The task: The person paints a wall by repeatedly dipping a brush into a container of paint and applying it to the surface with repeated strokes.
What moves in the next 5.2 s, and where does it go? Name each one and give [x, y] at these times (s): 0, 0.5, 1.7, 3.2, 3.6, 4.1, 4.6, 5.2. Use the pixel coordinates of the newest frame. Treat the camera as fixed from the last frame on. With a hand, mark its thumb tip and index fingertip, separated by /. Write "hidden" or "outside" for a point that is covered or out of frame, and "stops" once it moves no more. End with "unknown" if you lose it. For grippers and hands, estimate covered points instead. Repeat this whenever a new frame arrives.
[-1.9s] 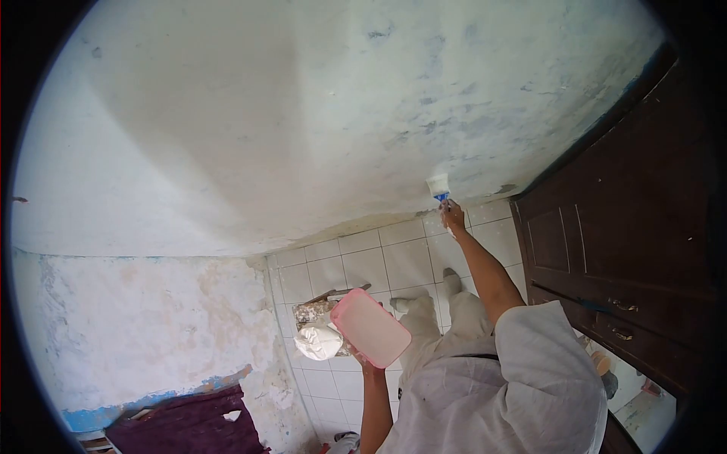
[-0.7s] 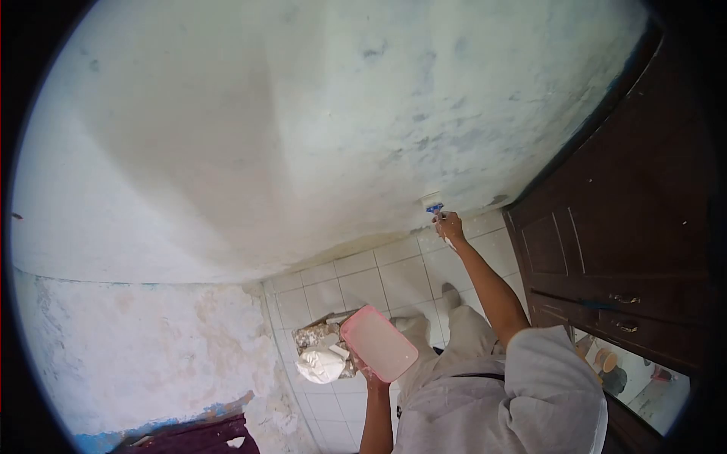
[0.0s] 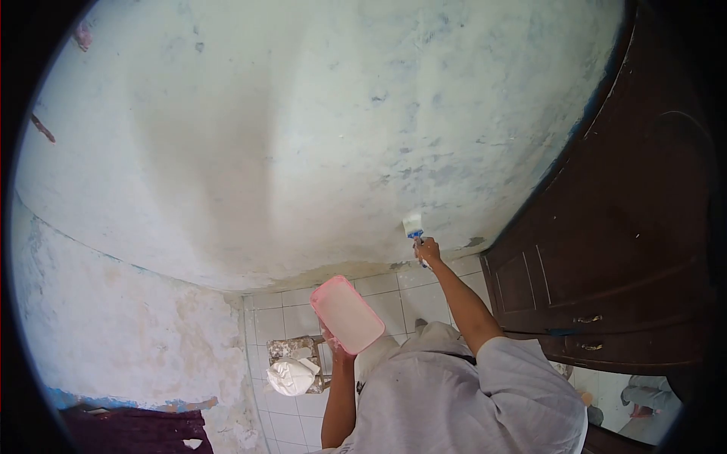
blue-handled paintbrush: [415, 234] [390, 160] [397, 229] [386, 201] [394, 232] [381, 202] [395, 235] [384, 175]
pink plastic paint container: [346, 314] [324, 304] [302, 302] [311, 290] [307, 297] [317, 292] [310, 298] hidden
left hand: [321, 316]/[337, 300] [300, 305]/[322, 284] [278, 300]/[305, 282] [290, 297]/[316, 270] [285, 301]/[312, 276] [294, 297]/[323, 271] [288, 309]/[312, 278] unknown
right hand: [411, 237]/[413, 245] [390, 174]/[387, 190] [396, 232]/[394, 245] [386, 220]/[388, 220] [393, 240]/[398, 245] [379, 214]/[383, 225] [393, 244]/[398, 251] [383, 188]/[383, 206]

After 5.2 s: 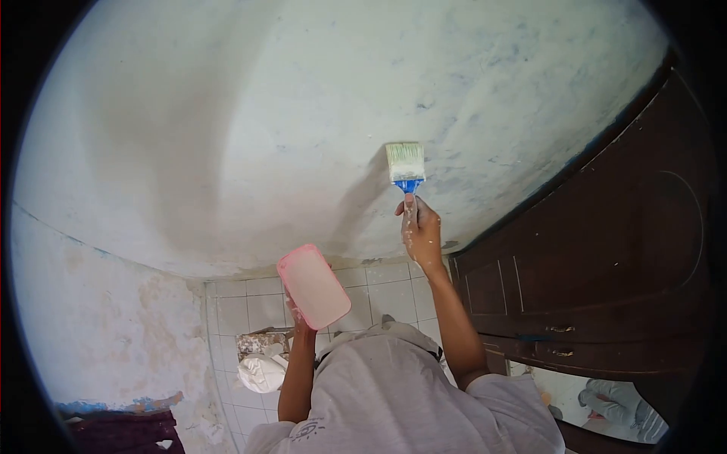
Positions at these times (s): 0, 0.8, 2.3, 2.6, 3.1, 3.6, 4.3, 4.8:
blue-handled paintbrush: [408, 184] [399, 203] [384, 256] [386, 227] [385, 257] [421, 168] [379, 218] hidden
pink plastic paint container: hidden hidden [314, 322] [313, 323] [295, 331] [296, 314] [290, 312] [271, 329]
right hand: [407, 199]/[401, 215] [393, 217]/[395, 224] [385, 257]/[386, 266] [385, 240]/[385, 245] [384, 256]/[389, 263] [422, 178]/[418, 209] [389, 236]/[389, 240] unknown

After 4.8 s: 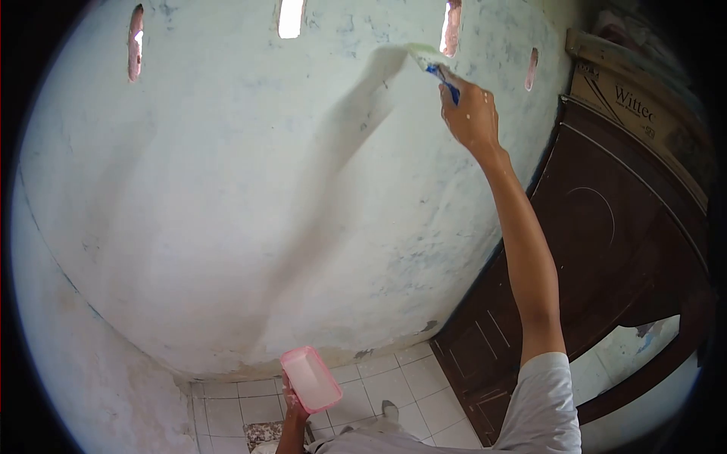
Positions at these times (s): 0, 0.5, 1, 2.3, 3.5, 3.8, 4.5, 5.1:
blue-handled paintbrush: [434, 69] [420, 51] [426, 102] [399, 158] [355, 92] [362, 111] [312, 44] [288, 120]
pink plastic paint container: [310, 380] [314, 379] [318, 371] [301, 385] [300, 385] [305, 387] [300, 393] [288, 393]
left hand: [281, 374]/[299, 365] [286, 371]/[304, 364] [292, 364]/[309, 355] [276, 379]/[292, 368] [272, 377]/[291, 369] [277, 379]/[296, 370] [270, 388]/[290, 377] [260, 384]/[280, 376]
right hand: [446, 88]/[445, 72] [422, 66]/[438, 66] [432, 120]/[435, 102] [400, 175]/[404, 158] [354, 113]/[359, 93] [364, 131]/[369, 110] [316, 69]/[320, 48] [289, 145]/[293, 123]

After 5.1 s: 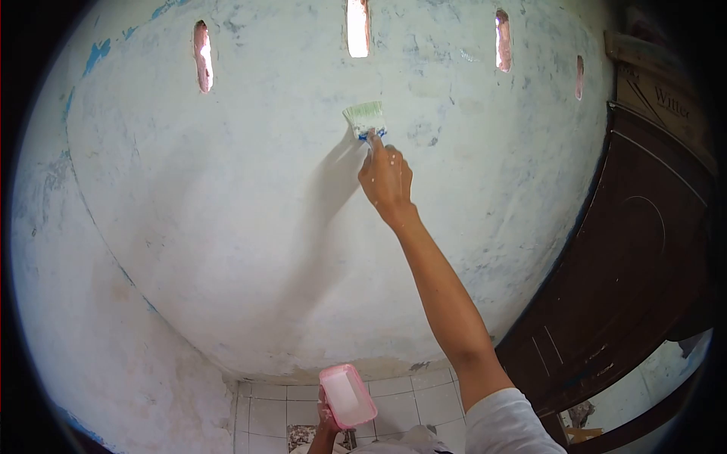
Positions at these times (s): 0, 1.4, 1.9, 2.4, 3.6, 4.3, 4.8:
blue-handled paintbrush: [370, 134] [479, 119] [429, 179] [440, 104] [515, 140] [518, 156] [469, 286]
pink plastic paint container: [348, 396] [366, 386] [372, 380] [368, 382] [418, 369] [451, 366] [435, 367]
left hand: [320, 386]/[341, 379] [340, 376]/[358, 370] [346, 369]/[365, 364] [342, 373]/[360, 366] [394, 362]/[410, 355] [427, 362]/[440, 354] [411, 361]/[426, 353]
right hand: [372, 157]/[374, 137] [485, 135]/[487, 123] [437, 203]/[433, 179] [452, 119]/[445, 101] [518, 158]/[519, 140] [528, 169]/[525, 164] [473, 293]/[471, 281]

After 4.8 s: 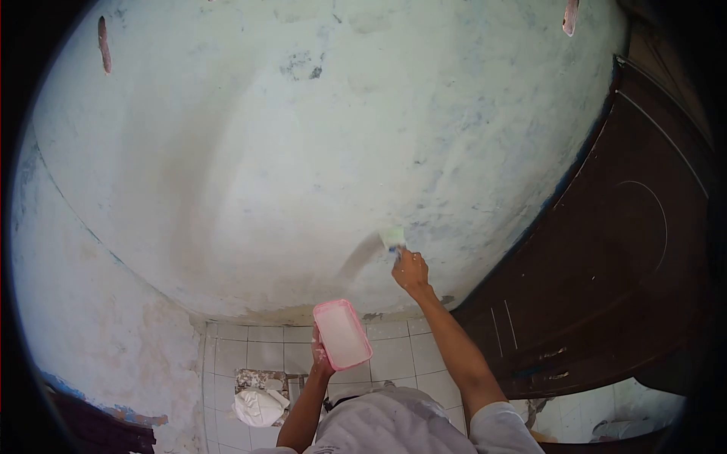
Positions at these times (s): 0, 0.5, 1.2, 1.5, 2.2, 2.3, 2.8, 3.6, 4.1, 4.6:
blue-handled paintbrush: [396, 247] [428, 62] [405, 226] [399, 223] [417, 178] [415, 178] [352, 295] [314, 350] [315, 354] [317, 362]
pink plastic paint container: [342, 335] [322, 335] [331, 332] [341, 332] [326, 328] [322, 327] [304, 331] [317, 356] [324, 363] [323, 362]
left hand: [314, 325]/[334, 318] [297, 325]/[315, 319] [305, 325]/[323, 318] [315, 330]/[328, 320] [299, 328]/[318, 318] [297, 325]/[315, 317] [277, 319]/[303, 312] [285, 335]/[318, 333] [290, 342]/[323, 341] [290, 346]/[324, 346]
right hand: [399, 256]/[401, 241] [437, 81]/[442, 68] [408, 239]/[406, 241] [400, 233]/[398, 238] [419, 189]/[414, 212] [415, 190]/[412, 211] [352, 304]/[353, 312] [328, 359]/[320, 349] [331, 365]/[321, 354] [333, 371]/[326, 359]

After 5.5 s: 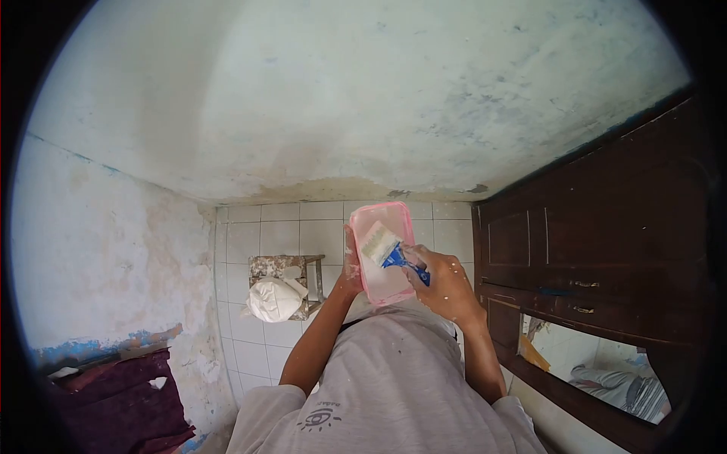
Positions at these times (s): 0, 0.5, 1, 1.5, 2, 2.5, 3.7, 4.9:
blue-handled paintbrush: [394, 255] [447, 221] [492, 207] [475, 177] [451, 132] [444, 131] [494, 32] [471, 55]
pink plastic paint container: [384, 253] [425, 228] [454, 204] hidden hidden hidden [353, 197] hidden
left hand: [345, 224]/[388, 223] [391, 199]/[425, 201] [423, 187]/[449, 187] unknown
right hand: [410, 268]/[410, 247] [460, 236]/[458, 219] [505, 221]/[497, 219] [479, 183]/[470, 191] [450, 132]/[444, 141] [445, 137]/[437, 140] [500, 33]/[498, 51] [474, 66]/[469, 73]

